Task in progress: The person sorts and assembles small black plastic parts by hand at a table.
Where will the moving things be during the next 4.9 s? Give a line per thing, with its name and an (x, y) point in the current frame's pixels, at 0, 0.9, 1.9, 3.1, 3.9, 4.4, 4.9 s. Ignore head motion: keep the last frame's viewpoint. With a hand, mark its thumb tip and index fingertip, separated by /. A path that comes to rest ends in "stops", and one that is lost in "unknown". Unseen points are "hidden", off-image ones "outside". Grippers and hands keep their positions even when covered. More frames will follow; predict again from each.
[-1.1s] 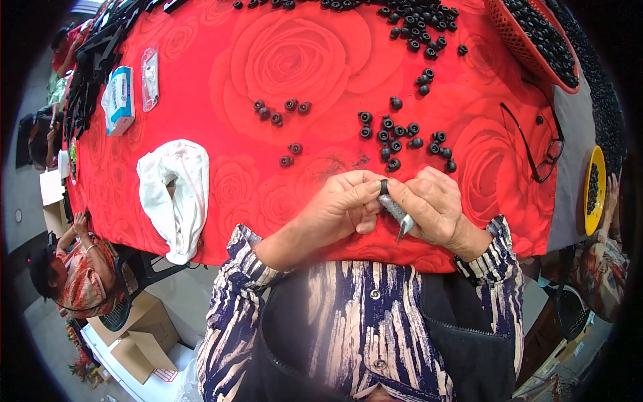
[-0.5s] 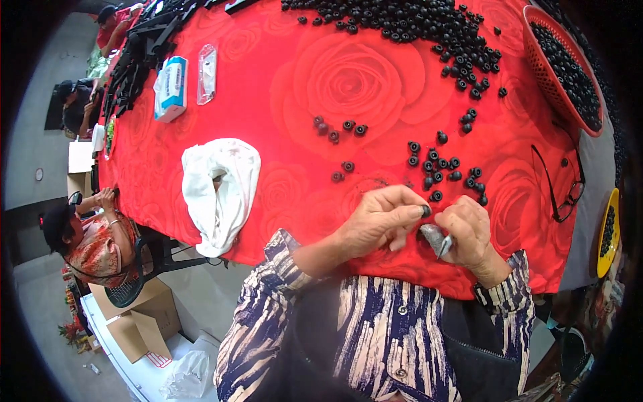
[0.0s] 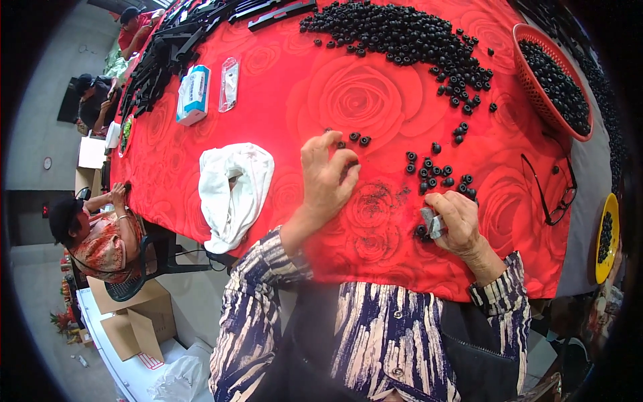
silver glue tube: (432, 222) (435, 208) (440, 192) (431, 200) (432, 202) (434, 197) (435, 195)
left hand: (355, 167)/(352, 157) (312, 191)/(309, 181) (255, 252)/(245, 249) outside (335, 238)/(297, 200) (393, 243)/(361, 178) (406, 228)/(391, 167)
right hand: (429, 215)/(429, 196) (428, 197)/(428, 191) (433, 184)/(433, 177) (423, 195)/(426, 187) (428, 196)/(427, 188) (428, 191)/(428, 182) (429, 189)/(431, 181)

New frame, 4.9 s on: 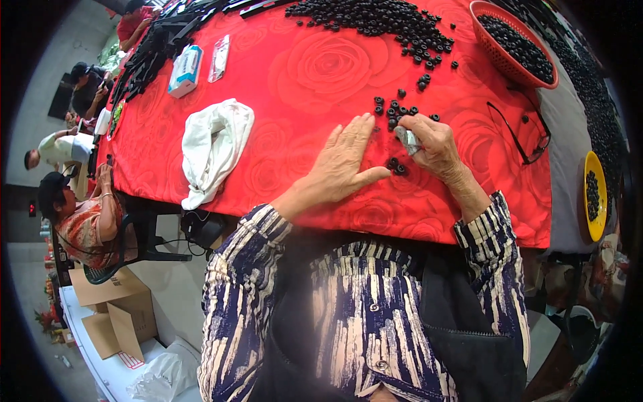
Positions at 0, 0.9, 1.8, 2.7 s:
silver glue tube: (407, 140) (450, 108) (454, 105) (445, 109)
bunch of small black plastic parts: (396, 112) (407, 124) (403, 115) (415, 125)
left hand: (382, 176)/(363, 119) (398, 145)/(417, 109) (372, 115)/(374, 93) (425, 152)/(426, 86)
right hand: (400, 136)/(401, 125) (440, 107)/(443, 93) (449, 100)/(452, 91) (440, 104)/(444, 95)

